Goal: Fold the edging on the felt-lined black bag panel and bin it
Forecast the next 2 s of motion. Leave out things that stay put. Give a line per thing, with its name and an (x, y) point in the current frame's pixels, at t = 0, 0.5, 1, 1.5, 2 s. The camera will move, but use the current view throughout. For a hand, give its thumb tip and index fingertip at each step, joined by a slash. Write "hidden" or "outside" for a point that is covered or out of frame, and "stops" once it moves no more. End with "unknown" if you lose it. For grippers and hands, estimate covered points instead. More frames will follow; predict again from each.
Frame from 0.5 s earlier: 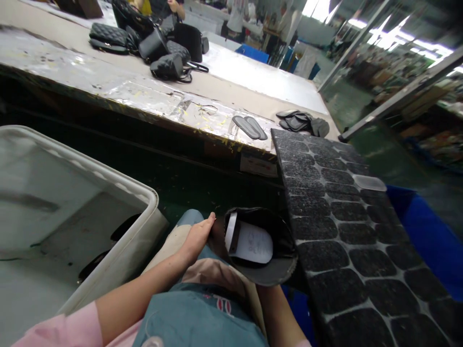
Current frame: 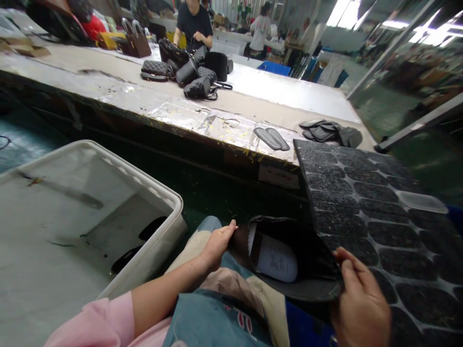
black felt-lined bag panel: (284, 257) (282, 249) (278, 249) (270, 252) (266, 251)

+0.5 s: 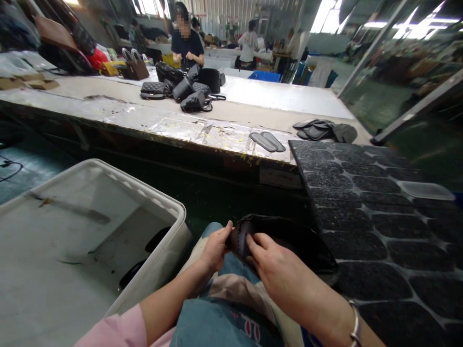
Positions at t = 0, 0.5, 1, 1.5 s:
black felt-lined bag panel: (281, 246) (278, 247) (272, 251) (267, 249)
right hand: (256, 257)/(238, 238) (254, 261)/(233, 240) (237, 250)/(227, 244) (244, 254)/(229, 242)

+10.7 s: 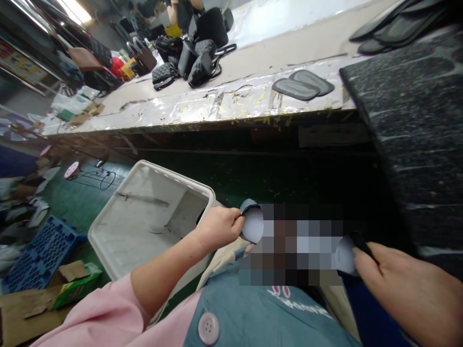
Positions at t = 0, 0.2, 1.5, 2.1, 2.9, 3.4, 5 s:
black felt-lined bag panel: (297, 244) (298, 244) (291, 237) (291, 241) (291, 238) (291, 239) (289, 243)

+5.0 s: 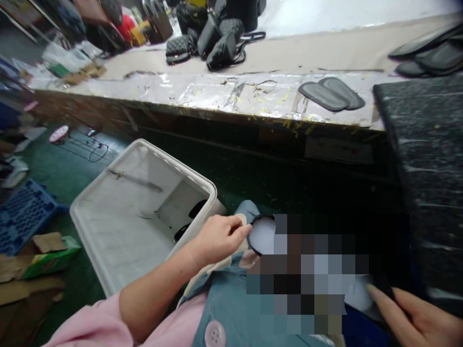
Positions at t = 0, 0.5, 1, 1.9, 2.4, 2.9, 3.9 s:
black felt-lined bag panel: (307, 268) (313, 267) (309, 264) (297, 262) (296, 255) (296, 256) (295, 259)
left hand: (251, 226)/(243, 240) (254, 228)/(243, 237) (256, 230)/(243, 239) (257, 231)/(253, 233) (263, 218)/(266, 217) (263, 215)/(255, 223) (256, 228)/(248, 238)

